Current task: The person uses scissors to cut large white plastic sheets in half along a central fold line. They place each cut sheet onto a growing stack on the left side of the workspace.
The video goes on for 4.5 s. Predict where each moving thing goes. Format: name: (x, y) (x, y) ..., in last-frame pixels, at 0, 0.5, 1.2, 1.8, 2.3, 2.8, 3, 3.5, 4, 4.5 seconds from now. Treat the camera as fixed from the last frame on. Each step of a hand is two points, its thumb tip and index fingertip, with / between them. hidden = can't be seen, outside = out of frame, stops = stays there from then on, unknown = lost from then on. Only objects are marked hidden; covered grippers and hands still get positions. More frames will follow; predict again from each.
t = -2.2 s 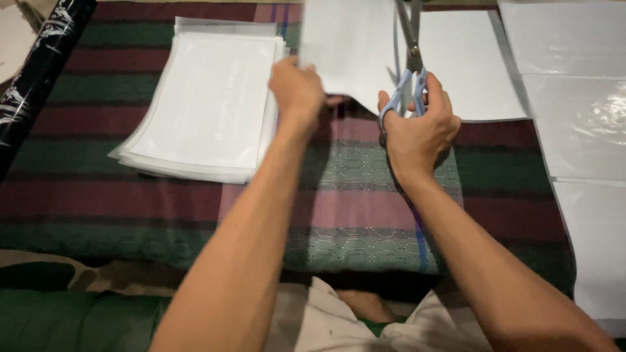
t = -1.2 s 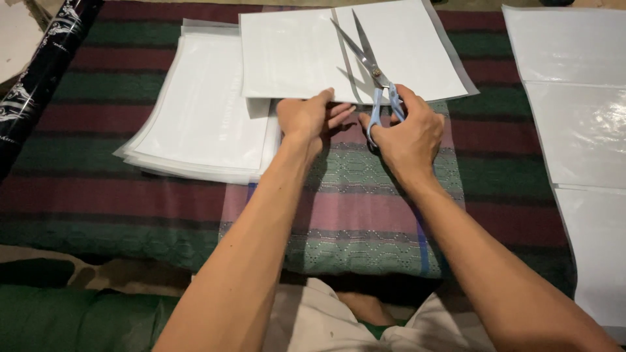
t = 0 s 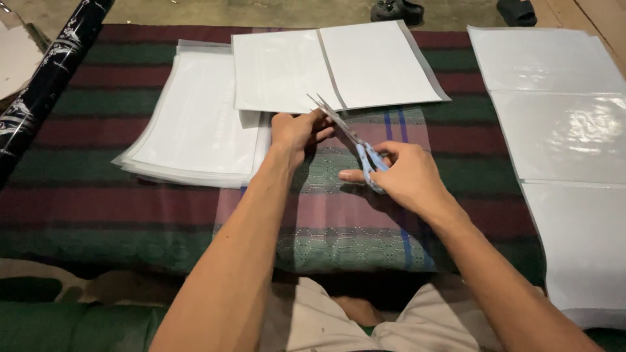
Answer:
blue-handled scissors: (358, 145) (377, 174) (365, 147) (361, 148) (361, 150) (358, 144) (358, 138) (356, 139) (355, 130) (352, 120)
right hand: (362, 180)/(363, 154) (378, 145)/(374, 196) (353, 128)/(355, 164) (346, 132)/(349, 165) (345, 141)/(350, 172) (342, 134)/(349, 163) (342, 125)/(350, 154) (339, 133)/(348, 160) (338, 123)/(350, 147) (334, 104)/(343, 136)

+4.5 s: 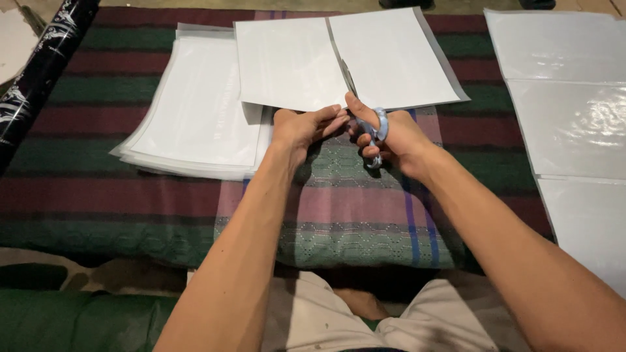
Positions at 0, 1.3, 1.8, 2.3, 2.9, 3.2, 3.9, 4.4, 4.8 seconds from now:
blue-handled scissors: (361, 110) (367, 122) (365, 124) (359, 112) (358, 101) (356, 105) (353, 99) (350, 87) (345, 76)
white plastic sheet panel: (289, 63) (285, 85) stops
left hand: (341, 110)/(332, 117) (332, 102)/(312, 86) (330, 102)/(311, 85) (329, 103)/(311, 86) (328, 104)/(310, 85) stops
right hand: (342, 93)/(350, 127) (348, 106)/(356, 142) (349, 116)/(358, 140) (341, 92)/(349, 131) (341, 85)/(354, 121) (339, 90)/(356, 121) (332, 80)/(352, 112) (331, 71)/(347, 104) (325, 68)/(338, 90)

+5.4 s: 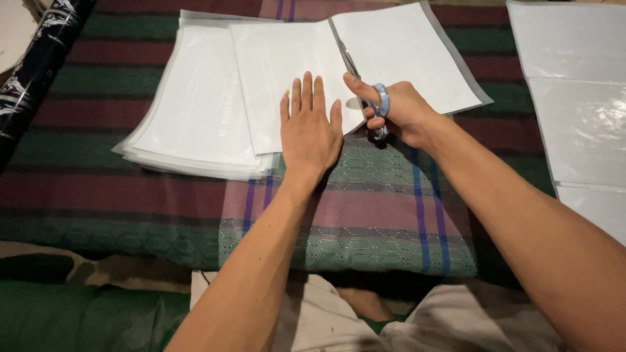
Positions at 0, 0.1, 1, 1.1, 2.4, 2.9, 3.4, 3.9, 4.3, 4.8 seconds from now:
blue-handled scissors: (361, 87) (361, 86) (359, 78) (360, 77) (353, 61) (358, 76) (355, 67) (352, 62) (353, 63) (352, 55)
right hand: (341, 71)/(359, 102) (343, 71)/(359, 101) (342, 64)/(357, 96) (342, 64)/(357, 97) (334, 46)/(346, 75) (341, 63)/(353, 97) (334, 54)/(346, 85) (333, 46)/(349, 77) (335, 49)/(341, 76) (334, 41)/(349, 75)

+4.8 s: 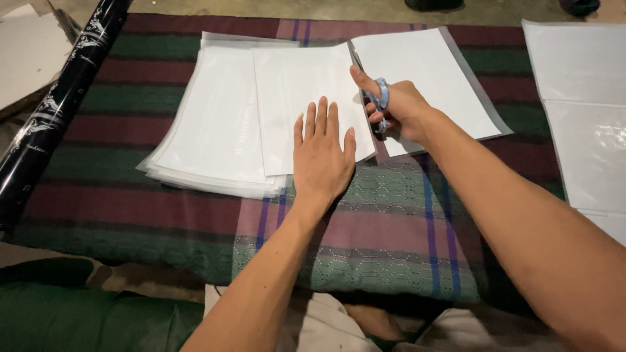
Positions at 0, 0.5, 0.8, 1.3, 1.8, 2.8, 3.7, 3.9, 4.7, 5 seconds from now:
blue-handled scissors: (367, 81) (367, 81) (365, 80) (366, 80) (431, 76) (437, 83) (438, 84) (438, 83) (452, 86) (496, 85)
white plastic sheet panel: (309, 105) (308, 105) (309, 104) (308, 103) (313, 107) (238, 102) (237, 103) (238, 105) stops
left hand: (352, 129)/(334, 108) (352, 129)/(335, 109) (352, 129)/(334, 109) (350, 131)/(333, 108) (311, 132)/(257, 108) (185, 108)/(176, 96) (191, 111)/(178, 99) (194, 113)/(182, 99) (422, 131)/(383, 99) (420, 132)/(382, 91)
right hand: (349, 69)/(363, 98) (348, 67)/(362, 98) (346, 66)/(361, 96) (348, 69)/(361, 97) (400, 117)/(442, 95) (404, 121)/(451, 95) (405, 119)/(450, 96) (405, 120)/(450, 95) (437, 134)/(474, 90) (468, 128)/(514, 97)

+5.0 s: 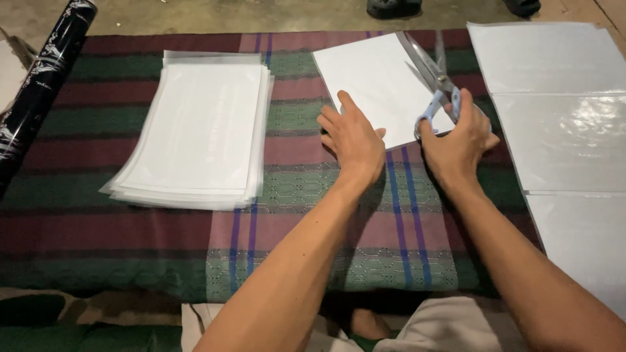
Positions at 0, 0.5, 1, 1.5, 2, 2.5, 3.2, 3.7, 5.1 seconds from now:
blue-handled scissors: (444, 85) (451, 90) (444, 90) (433, 93) (433, 92) (433, 90) (432, 91) (432, 95) (425, 102)
white plastic sheet panel: (383, 90) (325, 71) (206, 132) (200, 127) (200, 126) (200, 125) (203, 128) (194, 136) (194, 136)
left hand: (381, 134)/(341, 97) (277, 95)/(270, 85) (147, 143)/(138, 137) (149, 146)/(145, 146) (150, 148)/(137, 144) (157, 150)/(147, 150) (161, 151)/(125, 135) (239, 140)/(221, 118) (357, 153)/(348, 137)
right hand: (424, 127)/(462, 95) (435, 126)/(455, 101) (433, 126)/(453, 102) (428, 128)/(443, 105) (429, 126)/(439, 109) (427, 127)/(438, 109) (429, 127)/(442, 106) (429, 125)/(439, 113) (495, 97)/(488, 107)

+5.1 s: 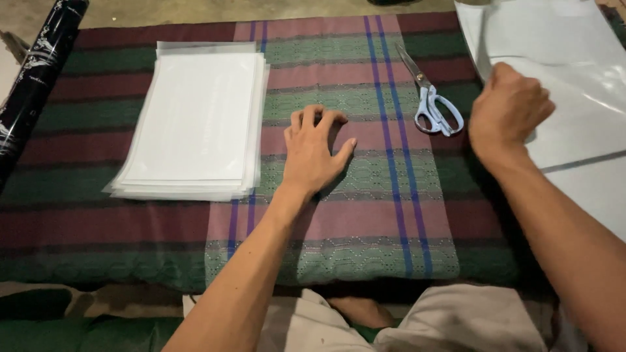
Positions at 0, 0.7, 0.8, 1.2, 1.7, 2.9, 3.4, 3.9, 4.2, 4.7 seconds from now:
blue-handled scissors: (425, 87) (425, 87) (425, 87) (425, 87) (434, 107) (340, 158) (344, 168) (343, 161) (337, 163) (334, 160)
long three-panel white plastic sheet: (572, 112) (459, 89) (418, 82) (347, 60) (336, 62) (337, 69) (327, 59) (330, 69) (330, 75) (333, 76)
left hand: (355, 141)/(346, 125) (347, 114)/(339, 118) (349, 99)/(329, 106) (294, 95)/(282, 99) (304, 104)/(306, 105) (304, 114)/(294, 122) (289, 100)/(291, 110) (293, 97)/(292, 110) (304, 114)/(306, 128) (302, 120)/(304, 133)
right hand: (498, 80)/(491, 90) (398, 87)/(389, 83) (371, 111)/(367, 102) (417, 114)/(412, 98) (432, 120)/(449, 135) (329, 178)/(350, 199) (355, 165)/(359, 204) (350, 157)/(353, 204) (334, 149)/(335, 195) (316, 164)/(335, 199)

